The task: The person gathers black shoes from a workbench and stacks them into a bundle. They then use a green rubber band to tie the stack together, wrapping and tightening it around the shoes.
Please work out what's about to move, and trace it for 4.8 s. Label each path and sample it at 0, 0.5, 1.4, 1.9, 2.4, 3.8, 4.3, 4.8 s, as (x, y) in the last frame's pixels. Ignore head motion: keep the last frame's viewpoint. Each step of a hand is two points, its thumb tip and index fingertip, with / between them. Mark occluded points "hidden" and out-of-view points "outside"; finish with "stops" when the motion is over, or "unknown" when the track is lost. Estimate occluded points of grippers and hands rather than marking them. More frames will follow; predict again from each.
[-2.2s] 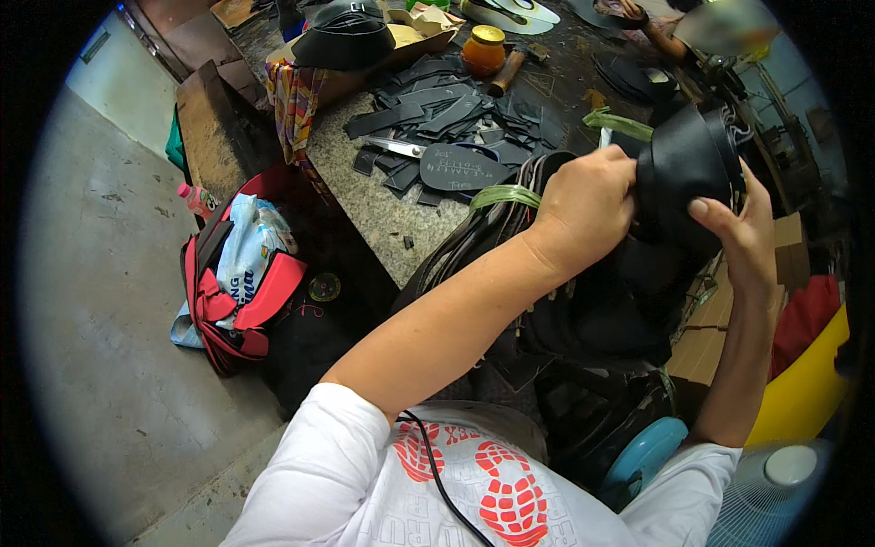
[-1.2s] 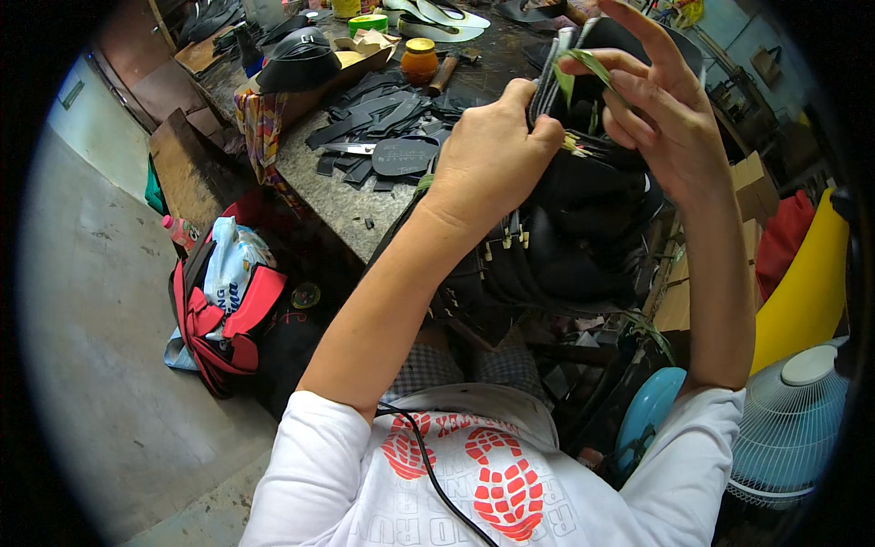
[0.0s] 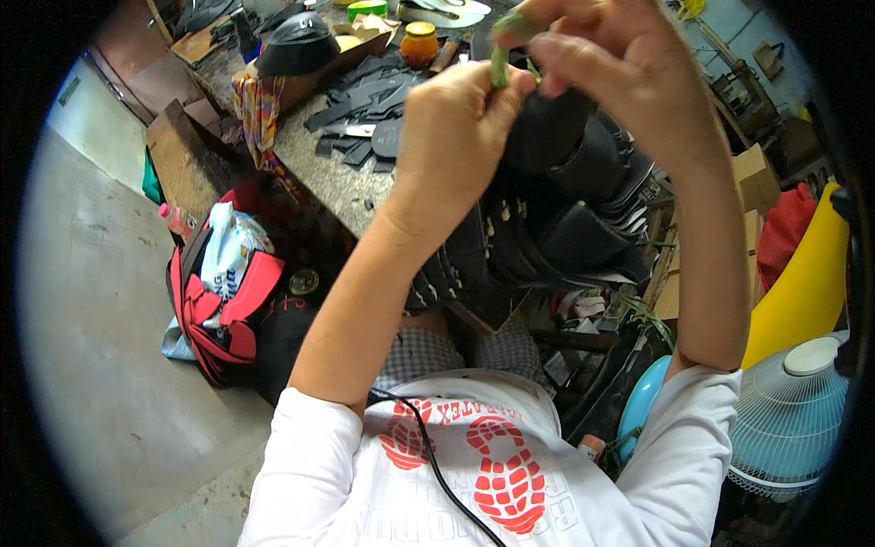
green plastic tying strip: (503, 48) (514, 39) (438, 175) (407, 167) (408, 146) (393, 192) (326, 165) (324, 179)
stack of black shoe uppers: (563, 120) (508, 120) (503, 108) (474, 105) (457, 104) (558, 152) stops
stack of black shoe uppers: (297, 46) (297, 46) (297, 46) (297, 46) (297, 46) outside (458, 133) (491, 143)
left hand: (523, 79)/(507, 89) (428, 154)/(412, 92) (454, 168)/(467, 212) (429, 164)/(437, 218) (426, 147)/(440, 199) (395, 176)/(421, 232) (402, 176)/(410, 188) (429, 180)/(394, 200)
right hand: (540, 53)/outside (487, 17)/outside (498, 106)/(477, 85) (503, 89)/(470, 69) (489, 174)/(481, 115) outside (531, 262)/(507, 229) (550, 280)/(559, 247)

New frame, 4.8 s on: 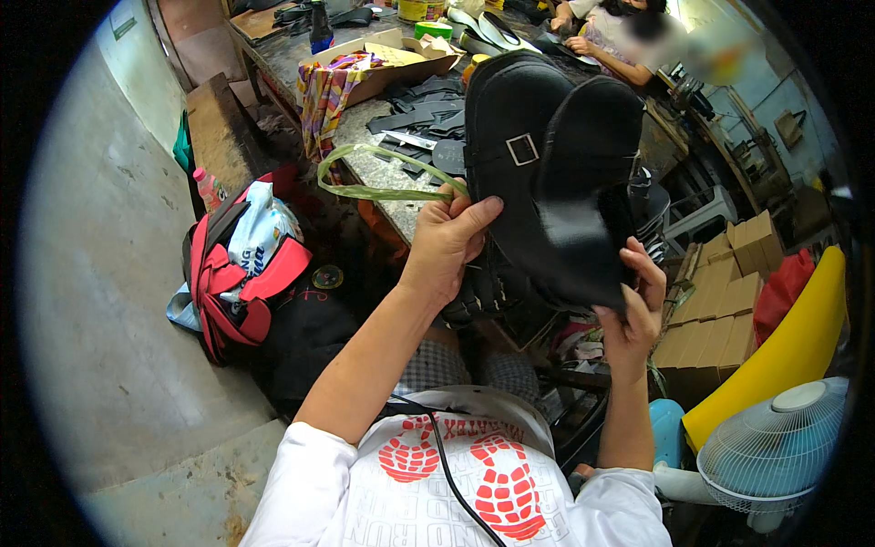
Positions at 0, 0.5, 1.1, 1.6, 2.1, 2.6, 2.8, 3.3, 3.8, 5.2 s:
green plastic tying strip: (390, 178) (387, 179) (391, 185) (390, 183) (401, 178) (408, 182) (426, 230) (397, 183) (379, 172) (413, 166)
stack of black shoe uppers: (554, 178) (554, 178) (570, 189) (585, 196) (588, 150) (574, 159) (575, 141) (570, 179) (588, 158) (565, 129)
left hand: (496, 198)/(461, 210) (484, 186)/(467, 202) (493, 192)/(463, 206) (490, 192)/(462, 210) (476, 171)/(490, 193) (463, 146)/(488, 194) (546, 185)/(539, 202) (481, 134)/(507, 174) (457, 120)/(496, 157) (515, 131)/(516, 148)
right hand: (582, 304)/(595, 275) (583, 296)/(595, 281) (562, 307)/(584, 280) (601, 306)/(636, 263) (615, 228)/(639, 182) (540, 279)/(583, 254) (546, 274)/(597, 241) (693, 209)/(658, 178) (585, 251)/(602, 187) (561, 202)/(550, 114)

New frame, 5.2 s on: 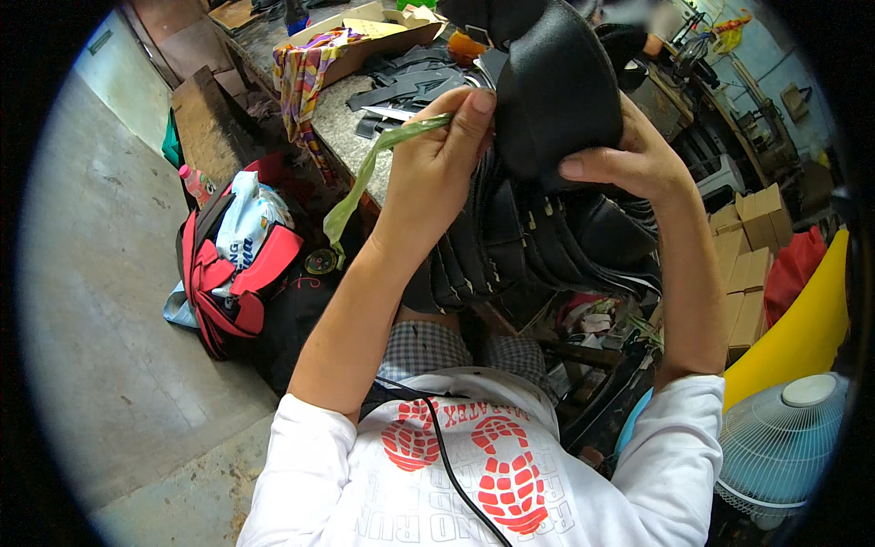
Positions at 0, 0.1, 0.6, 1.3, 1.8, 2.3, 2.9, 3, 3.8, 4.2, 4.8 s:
green plastic tying strip: (383, 144) (383, 132) (453, 122) (402, 149) (423, 136) (570, 50) (560, 127) (566, 130) (593, 229) (577, 183) (566, 178)
stack of black shoe uppers: (554, 89) (564, 87) (639, 95) (503, 63) (515, 64) (488, 68) (492, 68) (496, 71) (446, 90) (516, 76) (494, 78)
left hand: (494, 94)/(501, 114) (501, 93)/(500, 100) (562, 153)/(548, 126) (557, 198)/(545, 176) (559, 192)/(529, 118) (563, 185)/(540, 125) (548, 136)/(542, 156) (556, 151)/(544, 167) (575, 237)/(560, 228) (579, 231)/(557, 225) (561, 197)/(549, 202)
right hand: (555, 173)/(539, 75) (562, 159)/(551, 62) (628, 122)/(637, 71) (573, 137)/(535, 107) (582, 125)/(558, 88) outside (562, 123)/(556, 52) (565, 131)/(562, 63) (494, 120)/(473, 81) (545, 93)/(546, 71) (594, 150)/(576, 135)

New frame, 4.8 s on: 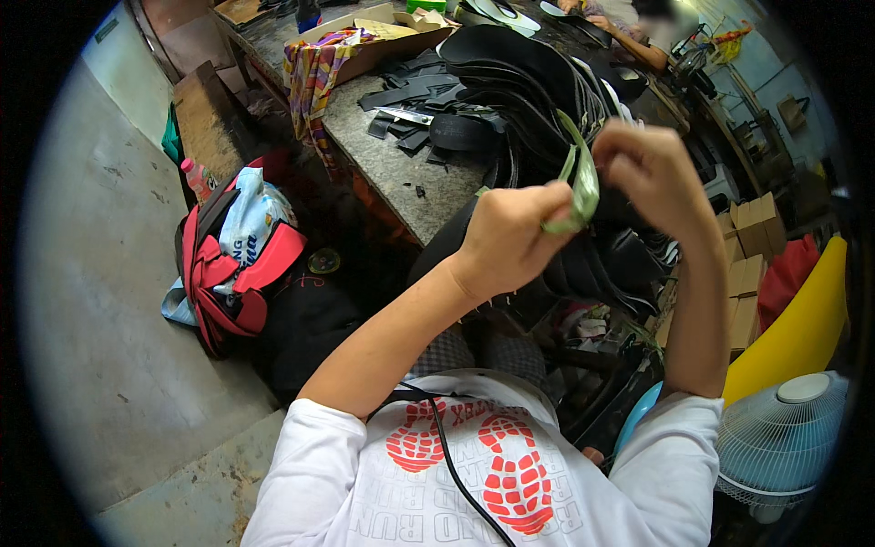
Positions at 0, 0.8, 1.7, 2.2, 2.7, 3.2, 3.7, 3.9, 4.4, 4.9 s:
green plastic tying strip: (581, 185) (570, 131) (516, 167) (473, 175) (555, 177) (581, 135) (571, 117) (555, 104) (533, 119) (529, 132)
large pile of black buckled shoe uppers: (567, 263) (567, 263) (567, 263) (567, 263) (567, 263) (572, 252) (574, 250) (569, 251) (549, 262) (550, 259)
left hand: (576, 203)/(563, 207) (599, 144)/(583, 159) (575, 205)/(591, 148) (397, 244)/(386, 199) (541, 171)/(559, 126) (569, 163)/(551, 145) (550, 173)/(543, 166) (546, 153)/(540, 148) (544, 150)/(547, 169) (538, 158)/(530, 158)
right hand: (604, 159)/(588, 144) (511, 204)/(516, 182) (534, 171)/(536, 155) (536, 164)/(542, 160) (544, 169)/(546, 156) (592, 106)/(596, 102) (577, 73)/(569, 67) (555, 79)/(557, 67) (555, 152)/(537, 134) (554, 155)/(534, 120)

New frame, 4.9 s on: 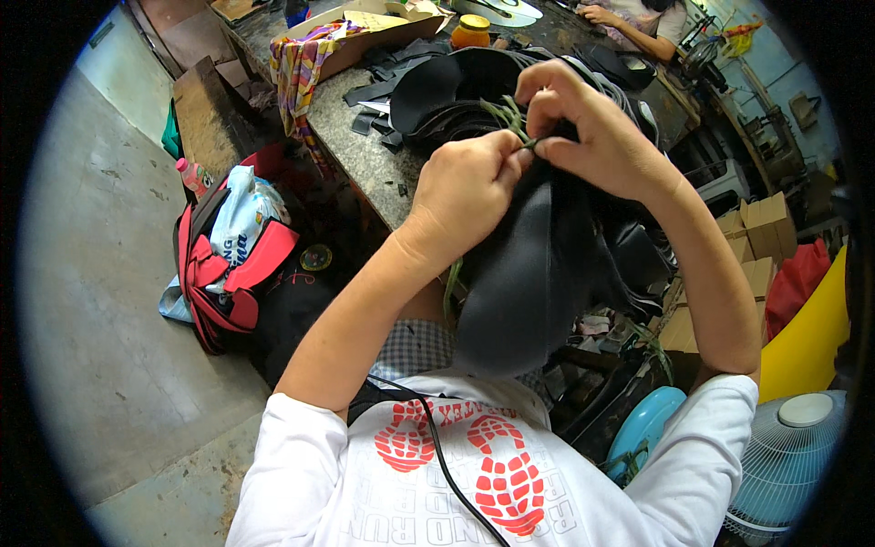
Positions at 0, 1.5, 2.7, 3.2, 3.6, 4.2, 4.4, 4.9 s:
green plastic tying strip: (514, 126) (532, 153) (553, 151) (564, 157) (543, 154) (530, 170) (508, 191) (495, 131)
left hand: (523, 153)/(517, 154) (523, 155)/(522, 178) (545, 157)/(541, 158) (549, 148)/(544, 148) (505, 163)/(497, 153) (474, 161)/(483, 172) (529, 179)/(543, 162) (497, 143)/(505, 155)
right hand: (543, 150)/(518, 112) (543, 155)/(543, 140) (573, 172)/(570, 161) (584, 151)/(590, 145) (587, 144)/(602, 136) (591, 188)/(608, 174) (547, 192)/(551, 174) (515, 159)/(502, 119)

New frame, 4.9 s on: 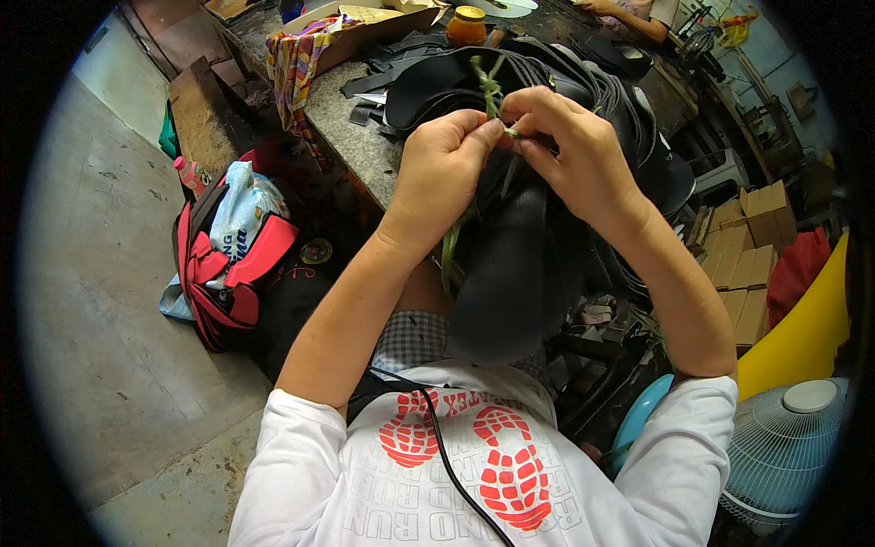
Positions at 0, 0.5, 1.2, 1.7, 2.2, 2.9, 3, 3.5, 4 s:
green plastic tying strip: (494, 116) (498, 134) (520, 141) (517, 135) (519, 155) (530, 155) (530, 155) (487, 115) (499, 118)
left hand: (496, 129)/(504, 141) (497, 146)/(486, 137) (519, 138)/(522, 142) (519, 152)/(516, 144) (510, 152)/(519, 154) (471, 161)/(464, 160) (473, 156)/(467, 156) (503, 144)/(509, 139) (494, 146)/(496, 144)
right hand: (515, 144)/(501, 104) (518, 136)/(514, 126) (538, 156)/(544, 140) (536, 145)/(536, 131) (535, 153)/(536, 134) (598, 151)/(600, 152) (594, 146)/(594, 149) (506, 105)/(496, 102) (514, 146)/(506, 125)

